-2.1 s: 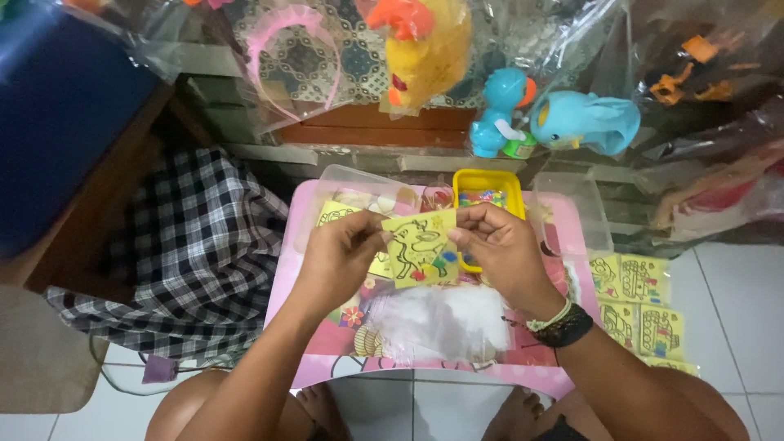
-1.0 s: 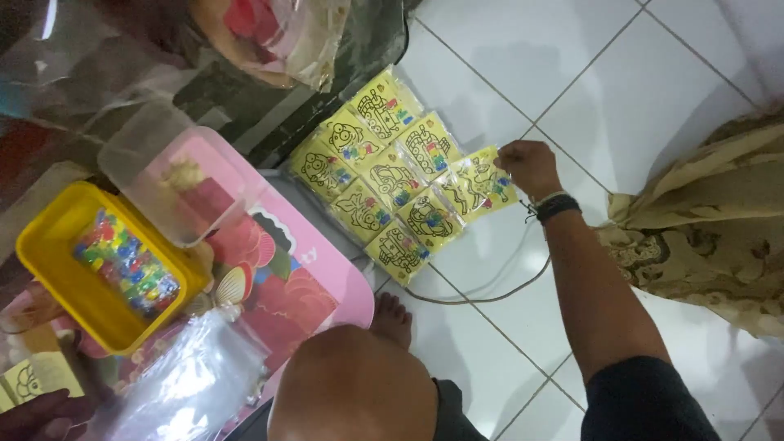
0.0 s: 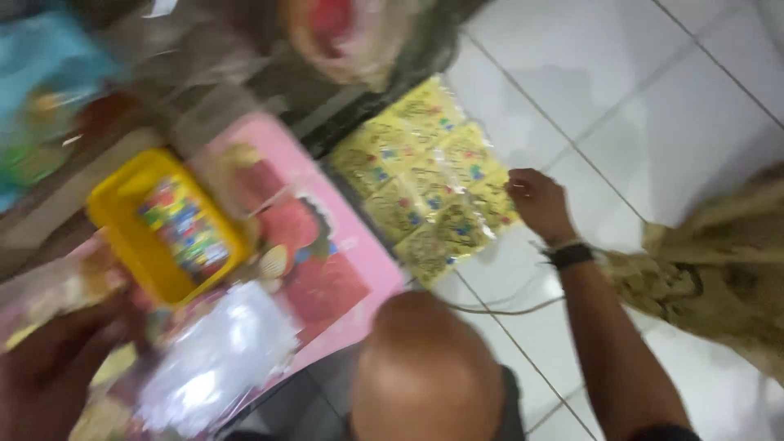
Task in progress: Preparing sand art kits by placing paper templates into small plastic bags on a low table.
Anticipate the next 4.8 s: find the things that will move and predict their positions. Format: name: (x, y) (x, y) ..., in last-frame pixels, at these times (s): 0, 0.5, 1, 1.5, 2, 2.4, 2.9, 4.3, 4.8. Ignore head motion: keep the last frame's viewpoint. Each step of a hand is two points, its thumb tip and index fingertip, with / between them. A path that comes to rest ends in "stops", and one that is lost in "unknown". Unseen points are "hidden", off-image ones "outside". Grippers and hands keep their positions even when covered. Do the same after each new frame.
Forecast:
yellow flower template card: (89, 329) (89, 329) (89, 329) (89, 329) (89, 329) (89, 329) (89, 329) outside outside
small clear plastic bag: hidden hidden hidden (182, 332) (116, 373) (97, 376) (110, 351) outside (24, 385)
left hand: (114, 338)/(119, 320) outside outside outside (66, 400)/(75, 354) (109, 375)/(107, 352) (146, 374)/(139, 351) outside (27, 399)/(9, 378)
right hand: (510, 188)/(515, 173) (129, 272)/(112, 270) (212, 309)/(203, 291) (173, 302)/(174, 313) (113, 329)/(121, 336) (72, 377)/(20, 341) (116, 369)/(116, 368) (23, 282)/(28, 274) outside

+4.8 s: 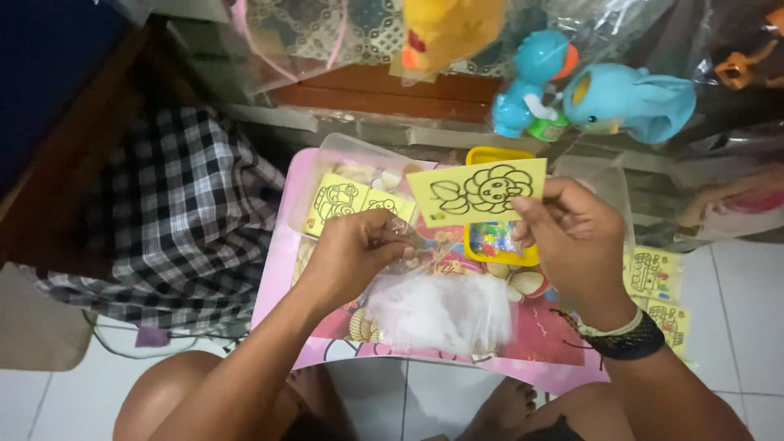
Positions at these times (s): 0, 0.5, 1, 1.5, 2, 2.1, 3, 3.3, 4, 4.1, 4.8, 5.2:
yellow flower template card: (478, 192) (486, 217) (421, 271) (403, 243) (360, 218) (361, 218) (384, 223) (408, 227) (419, 234) (420, 233) (427, 239) (423, 232)
small clear plastic bag: (413, 249) (419, 256) (417, 264) (413, 229) (367, 211) (369, 213) (388, 214) (414, 216) (432, 234) (432, 233) (436, 234) (435, 228)
small packet of colored sand: hidden hidden hidden hidden hidden hidden (486, 201) (505, 189) (475, 191) (463, 205) (444, 243) (436, 255)
left hand: (408, 258)/(409, 238) (421, 262)/(424, 243) (424, 258)/(426, 240) (393, 253)/(391, 235) (361, 232)/(351, 224) (359, 231)/(351, 225) (377, 234)/(374, 229) (397, 241)/(388, 235) (403, 247)/(410, 229) (404, 248)/(412, 231) (427, 251)/(432, 241) (424, 246)/(424, 245)
right hand: (519, 196)/(522, 194) (518, 208)/(505, 207) (438, 265)/(439, 246) (461, 218)/(461, 212) (483, 180)/(480, 179) (497, 202)/(497, 198) (503, 204)/(498, 201) (527, 197)/(524, 189) (488, 189)/(485, 179) (478, 204)/(472, 197) (469, 213)/(457, 211) (462, 206)/(451, 206)

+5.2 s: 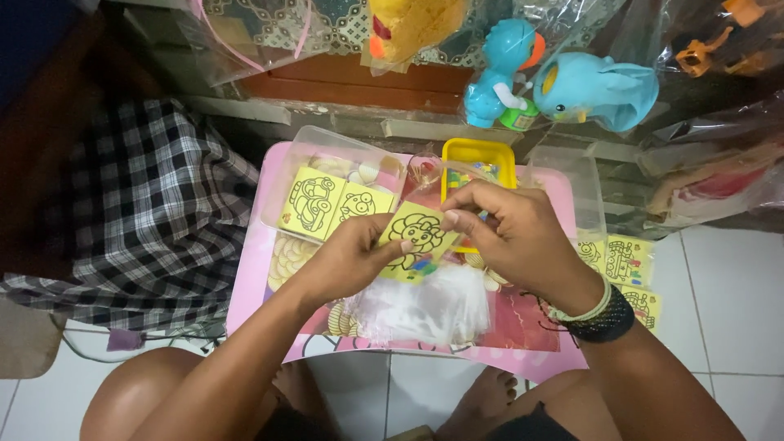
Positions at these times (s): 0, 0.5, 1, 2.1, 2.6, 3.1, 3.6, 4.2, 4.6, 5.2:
yellow flower template card: (416, 243) (345, 197) (353, 197) (401, 234) (411, 243) (410, 234) (409, 242) (407, 243) (416, 240) (410, 232)
small clear plastic bag: (423, 233) (352, 170) (364, 172) (419, 223) (420, 231) (415, 212) (411, 221) (410, 226) (418, 226) (411, 224)
small packet of colored sand: (423, 262) (364, 217) (361, 221) hidden (411, 270) (430, 263) (427, 268) (426, 267) (433, 267) (427, 256)
thin wooden stick: hidden hidden hidden (460, 205) (428, 230) hidden hidden hidden hidden hidden
left hand: (409, 251)/(410, 250) (346, 203)/(343, 210) (346, 207)/(344, 215) (383, 249)/(388, 239) (395, 255)/(401, 247) (401, 238)/(403, 234) (411, 218)/(402, 234) (407, 215)/(410, 215) (384, 200)/(368, 149) (394, 215)/(401, 188)
right hand: (453, 212)/(442, 211) (442, 183)/(439, 175) (424, 175)/(432, 172) (474, 203)/(468, 194) (436, 232)/(428, 224) (453, 214)/(454, 186) (452, 204)/(447, 202) (450, 211)/(443, 216) (468, 192)/(454, 209) (460, 205)/(481, 154)

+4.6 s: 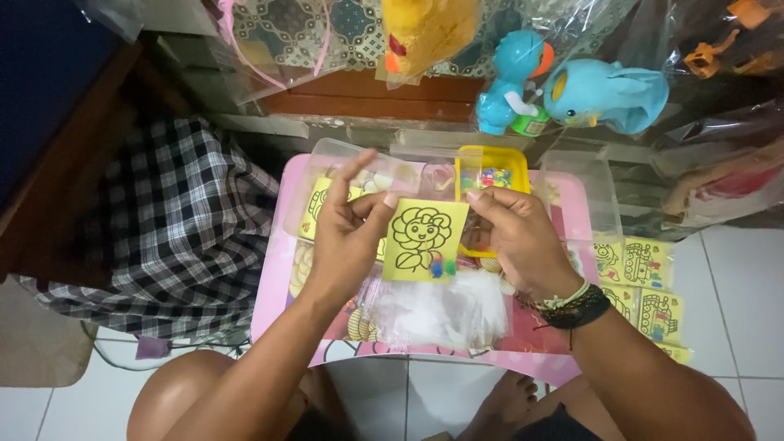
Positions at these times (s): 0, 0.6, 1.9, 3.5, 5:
yellow flower template card: (424, 240) (417, 233) (430, 232) (543, 387) hidden
small clear plastic bag: (425, 227) (418, 225) (430, 231) (543, 387) hidden
left hand: (390, 202)/(373, 155) (401, 217)/(406, 190) (404, 208)/(401, 208) unknown
right hand: (473, 192)/(460, 208) (465, 204)/(485, 153) (462, 217)/(463, 208) (563, 383)/(561, 381) (638, 286)/(640, 270)

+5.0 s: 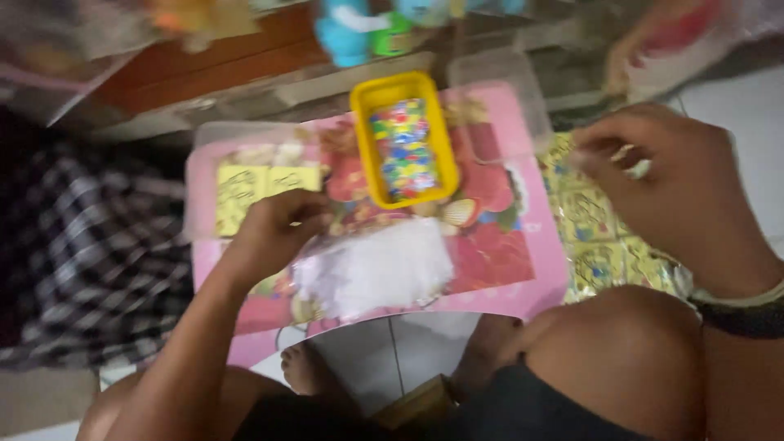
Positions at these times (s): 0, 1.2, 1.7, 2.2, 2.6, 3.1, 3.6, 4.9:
small clear plastic bag: hidden hidden hidden (405, 263) (390, 237) (338, 234) (332, 234) (347, 237)
left hand: (323, 224)/(328, 211) (272, 237)/(286, 226) (375, 315)/(375, 230) (379, 309)/(373, 230) (382, 313)/(371, 227) (329, 232)/(334, 215) (340, 250)/(344, 234) (352, 242)/(353, 237)
right hand: (578, 169)/(575, 149) (377, 230)/(365, 231) (455, 257)/(458, 260) (437, 291)/(443, 292) (411, 215)/(407, 220) (348, 216)/(351, 176) (340, 234)/(325, 181) (358, 249)/(338, 218)

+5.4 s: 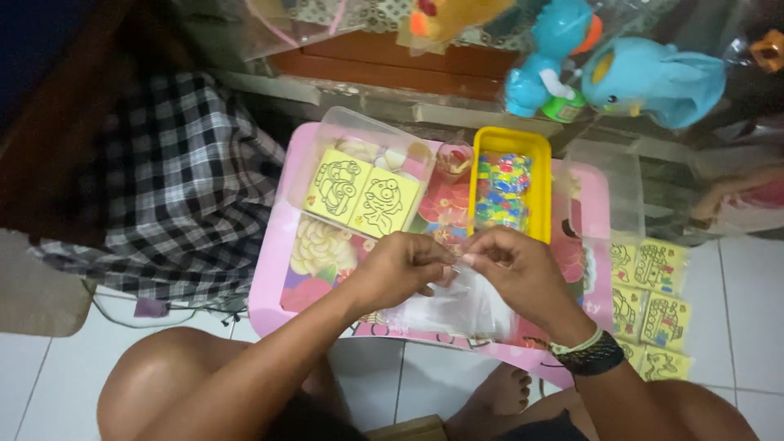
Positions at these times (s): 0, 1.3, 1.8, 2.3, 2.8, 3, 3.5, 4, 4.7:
small clear plastic bag: (456, 279) (307, 104) (364, 173) (427, 249) (433, 257) (429, 261) (439, 254) (445, 229) (421, 193)
yellow car template card: (337, 186) (345, 182) (488, 174) (512, 196) (502, 209) (498, 223) (442, 268) (441, 251) (414, 220)
left hand: (443, 270)/(451, 262) (297, 142)/(310, 135) (353, 206)/(361, 200) (422, 248)/(432, 241) (430, 252)/(433, 238) (429, 247)/(430, 236) (430, 240)/(432, 235) (422, 264)/(417, 254) (397, 235)/(400, 227)
right hand: (467, 262)/(466, 257) (394, 175)/(398, 174) (556, 186)/(565, 192) (544, 199)/(548, 205) (544, 197)/(532, 189) (533, 205)/(525, 188) (474, 256)/(471, 240) (480, 232)/(480, 226) (493, 221)/(487, 212)

